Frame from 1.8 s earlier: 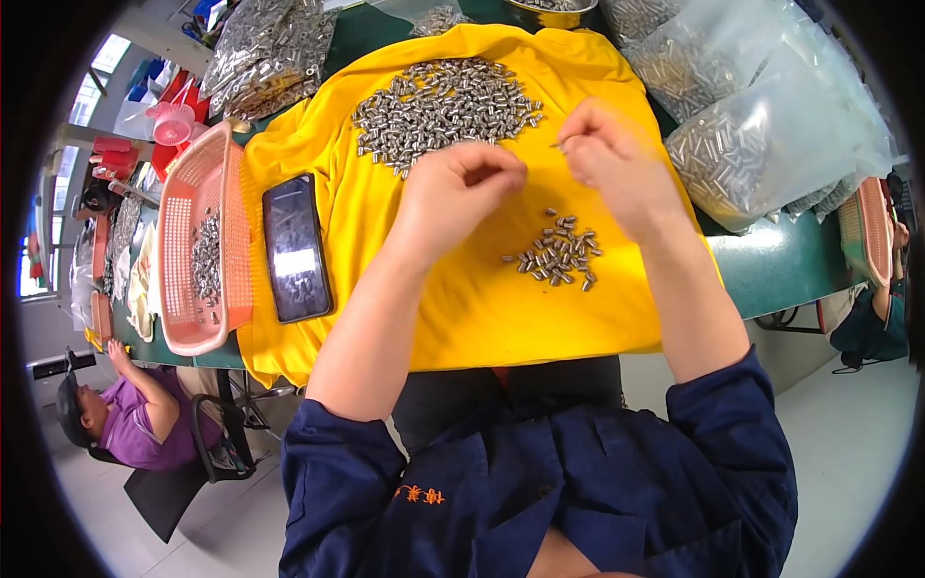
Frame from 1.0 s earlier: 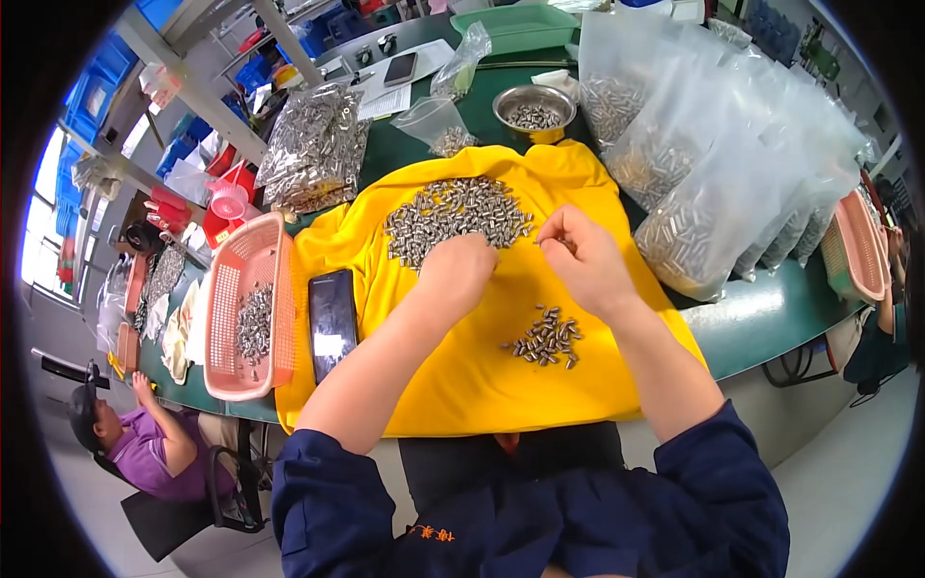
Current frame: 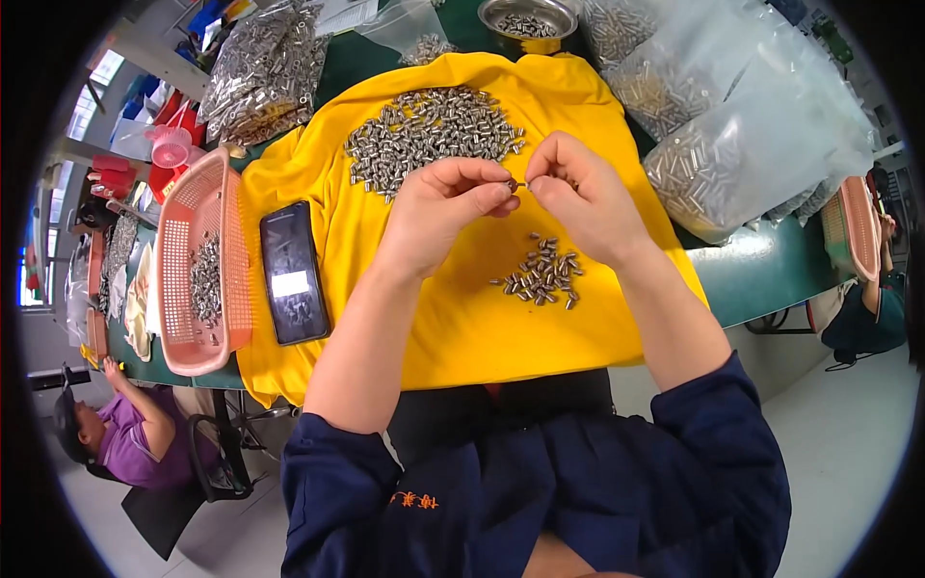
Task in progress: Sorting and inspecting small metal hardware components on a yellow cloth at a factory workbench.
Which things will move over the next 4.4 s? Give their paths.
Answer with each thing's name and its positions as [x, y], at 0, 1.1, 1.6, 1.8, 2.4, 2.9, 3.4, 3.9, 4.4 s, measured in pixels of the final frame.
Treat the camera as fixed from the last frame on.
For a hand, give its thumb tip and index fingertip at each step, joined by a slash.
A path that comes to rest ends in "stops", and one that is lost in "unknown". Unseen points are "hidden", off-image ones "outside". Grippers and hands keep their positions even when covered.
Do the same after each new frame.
thin metal gauge pin: [523, 184] [536, 182] [524, 196] [523, 201] hidden hidden [524, 191] [557, 173] [584, 158]
small silver metal sleeve: hidden [492, 174] [516, 196] [518, 200] [513, 192] [508, 190] [519, 191] hidden hidden
left hand: [495, 187]/[501, 174] [483, 184]/[486, 173] [502, 199]/[505, 185] [505, 203]/[508, 191] [503, 197]/[504, 186] [499, 197]/[501, 187] [507, 200]/[506, 188] [481, 231]/[470, 226] [339, 14]/[338, 20]
right hand: [535, 183]/[535, 181] [549, 185]/[553, 180] [534, 197]/[539, 189] [532, 201]/[537, 191] [523, 192]/[527, 185] [522, 187]/[525, 183] [533, 190]/[533, 188] [520, 220]/[525, 216] [595, 166]/[593, 165]

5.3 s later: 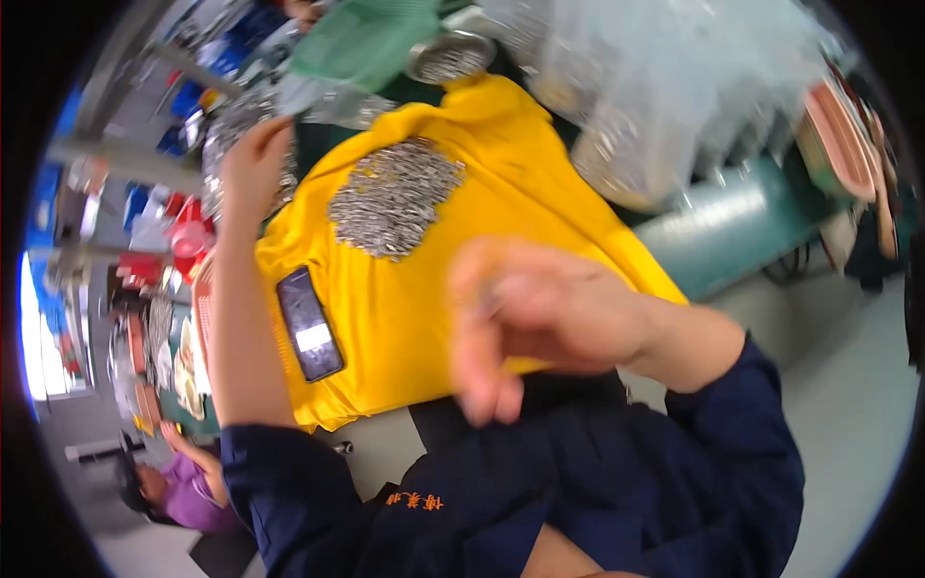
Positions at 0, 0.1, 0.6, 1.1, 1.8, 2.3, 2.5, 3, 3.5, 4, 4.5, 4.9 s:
thin metal gauge pin: hidden hidden hidden [447, 163] [452, 186] [441, 211] [448, 212] [450, 226] [450, 232] [454, 211] [449, 223] [450, 229]
small silver metal sleeve: hidden hidden hidden hidden hidden [416, 219] [427, 221] [445, 230] [449, 233] hidden hidden hidden
left hand: [284, 133]/[284, 121] [245, 185]/[248, 167] [230, 287]/[228, 264] [371, 291]/[372, 271] [429, 221]/[432, 211] [416, 222]/[416, 208] [424, 227]/[427, 208] [434, 235]/[438, 221] [443, 239]/[444, 228] [436, 239]/[440, 226] [432, 232]/[433, 218] [439, 236]/[439, 224]
right hand: [497, 274]/[453, 314] outside outside [461, 181]/[450, 181] [463, 176]/[454, 178] [448, 205]/[449, 210] [456, 206]/[454, 208] [460, 220]/[459, 219] [460, 228]/[460, 223] [463, 206]/[464, 207] [461, 217]/[459, 216] [460, 226]/[460, 222]

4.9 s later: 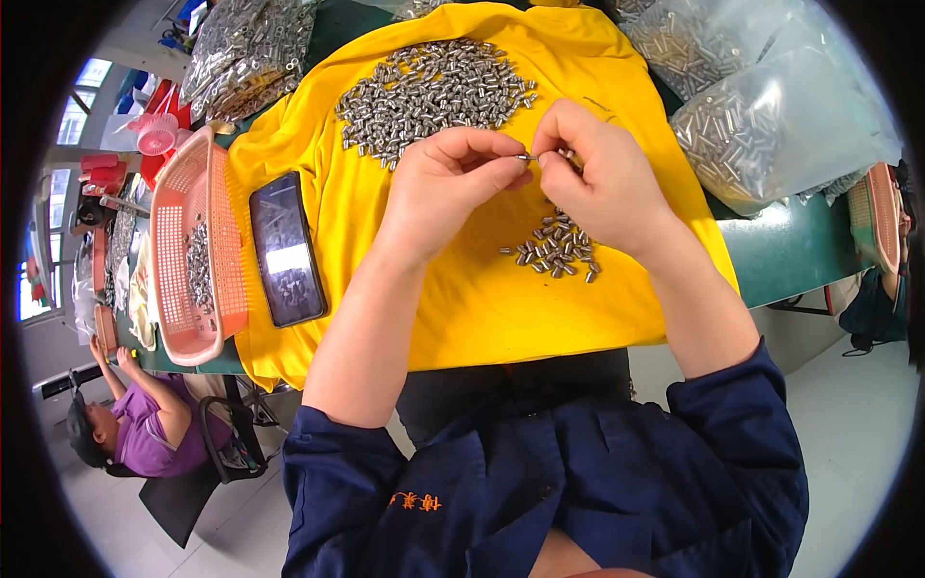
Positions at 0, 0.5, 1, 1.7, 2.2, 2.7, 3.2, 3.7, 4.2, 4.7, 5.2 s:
thin metal gauge pin: [532, 158] [548, 135] [525, 156] [526, 151] [527, 147] [528, 152] [524, 158] [558, 109] [545, 119] [543, 120] [544, 129]
small silver metal sleeve: hidden hidden hidden hidden hidden hidden hidden hidden hidden [491, 140] [510, 141]
left hand: [512, 162]/[514, 147] [486, 150]/[485, 134] [501, 161]/[505, 144] [512, 172]/[509, 160] [485, 149]/[487, 133] [497, 157]/[506, 139] [505, 159]/[507, 148] [504, 178]/[511, 158] [468, 136]/[474, 126] [477, 141]/[492, 131] [509, 147]/[510, 132]
right hand: [548, 157]/[549, 152] [556, 135]/[553, 140] [541, 158]/[540, 156] [532, 166]/[534, 158] [545, 146]/[544, 145] [541, 155]/[539, 151] [537, 158]/[538, 151] [574, 116]/[574, 109] [561, 125]/[561, 120] stops

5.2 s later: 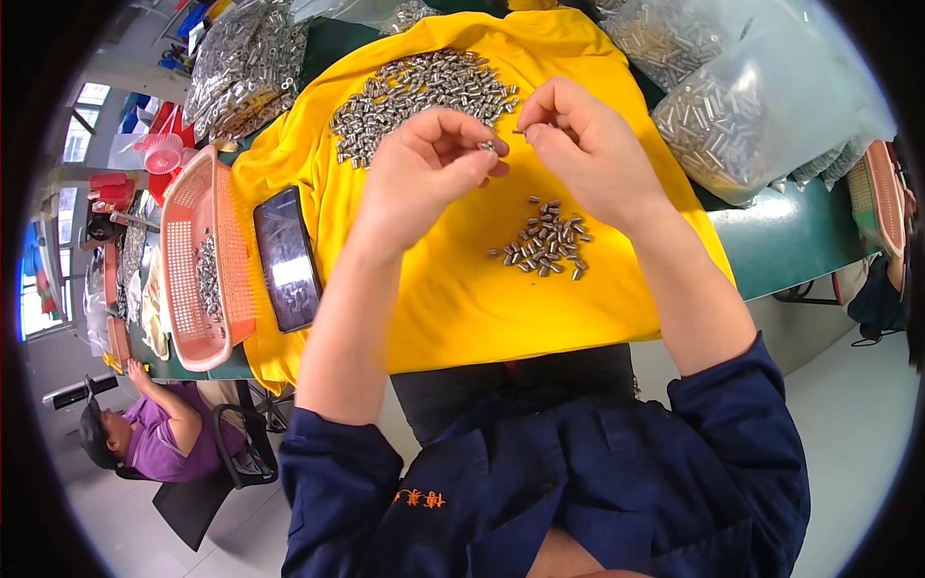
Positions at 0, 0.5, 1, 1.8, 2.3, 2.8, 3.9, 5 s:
thin metal gauge pin: [519, 131] [509, 157] [508, 162] [539, 127] [515, 146] [537, 94] [505, 153] [514, 145]
small silver metal sleeve: [488, 146] [495, 159] [503, 163] hidden hidden hidden hidden hidden
left hand: [487, 152]/[488, 137] [493, 169]/[494, 150] [493, 168]/[496, 154] [365, 64]/[366, 57] outside [477, 129]/[486, 121] [484, 164]/[486, 145] [477, 163]/[478, 150]
right hand: [536, 129]/[532, 127] [523, 153]/[520, 153] [522, 164]/[524, 154] [550, 135]/[551, 125] [531, 157]/[531, 143] [551, 101]/[552, 93] [514, 157]/[504, 155] [523, 148]/[520, 145]

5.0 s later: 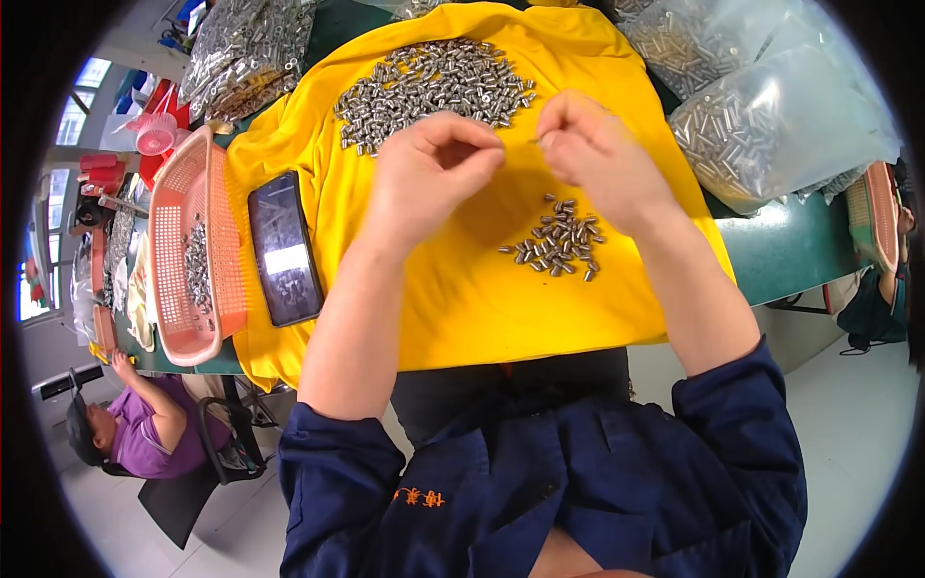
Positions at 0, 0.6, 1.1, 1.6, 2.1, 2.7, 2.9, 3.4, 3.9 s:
thin metal gauge pin: [536, 140] [529, 143] [531, 158] [557, 117] [553, 107] [561, 97] [550, 113] [538, 152] [529, 155]
small silver metal sleeve: hidden [509, 144] [523, 157] hidden hidden hidden hidden hidden hidden
left hand: [496, 156]/[497, 143] [500, 149]/[506, 135] [511, 159]/[512, 148] [491, 169]/[492, 153] [497, 126]/[501, 120] [546, 212]/[548, 199] [521, 165]/[526, 143] [514, 160]/[517, 145] [509, 157]/[506, 140]
right hand: [546, 143]/[542, 141] [546, 143]/[543, 141] [543, 157]/[544, 153] [562, 122]/[558, 122] [567, 109]/[565, 111] [575, 101]/[571, 100] [569, 113]/[564, 110] [551, 152]/[550, 148] [548, 151]/[547, 139]

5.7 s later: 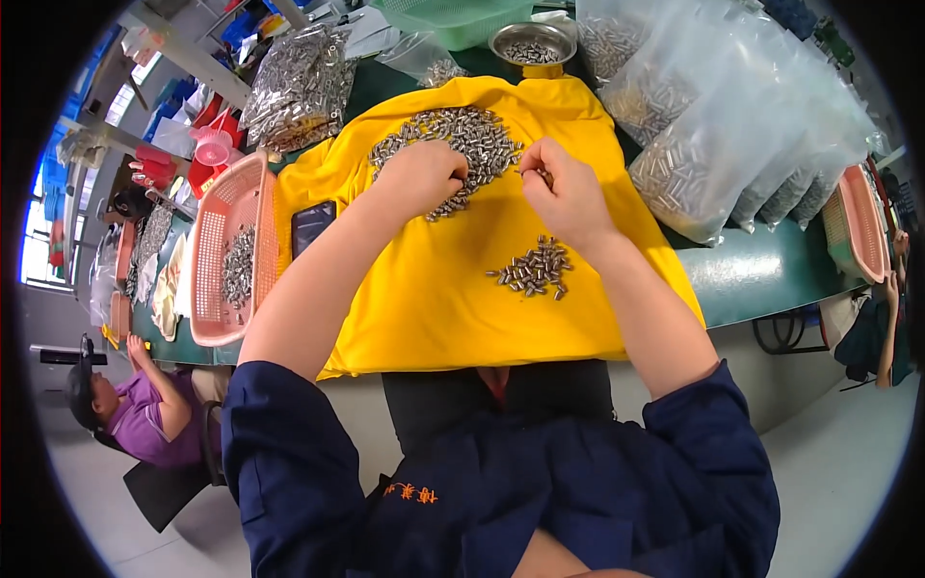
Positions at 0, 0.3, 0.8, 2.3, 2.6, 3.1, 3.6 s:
thin metal gauge pin: [519, 172] [519, 182] [510, 198] [513, 197] [513, 199] [511, 205] [541, 166]
small silver metal sleeve: hidden [472, 177] [500, 200] hidden hidden hidden hidden
left hand: [454, 184]/[456, 178] [471, 182]/[471, 173] [493, 204]/[499, 190] [491, 202]/[498, 189] [492, 202]/[498, 190] [498, 206]/[500, 196] [515, 241]/[527, 222]
right hand: [529, 176]/[529, 169] [530, 186]/[529, 180] [522, 199]/[521, 196] [524, 198]/[523, 195] [524, 200]/[523, 195] [519, 206]/[521, 200] [552, 167]/[550, 167]

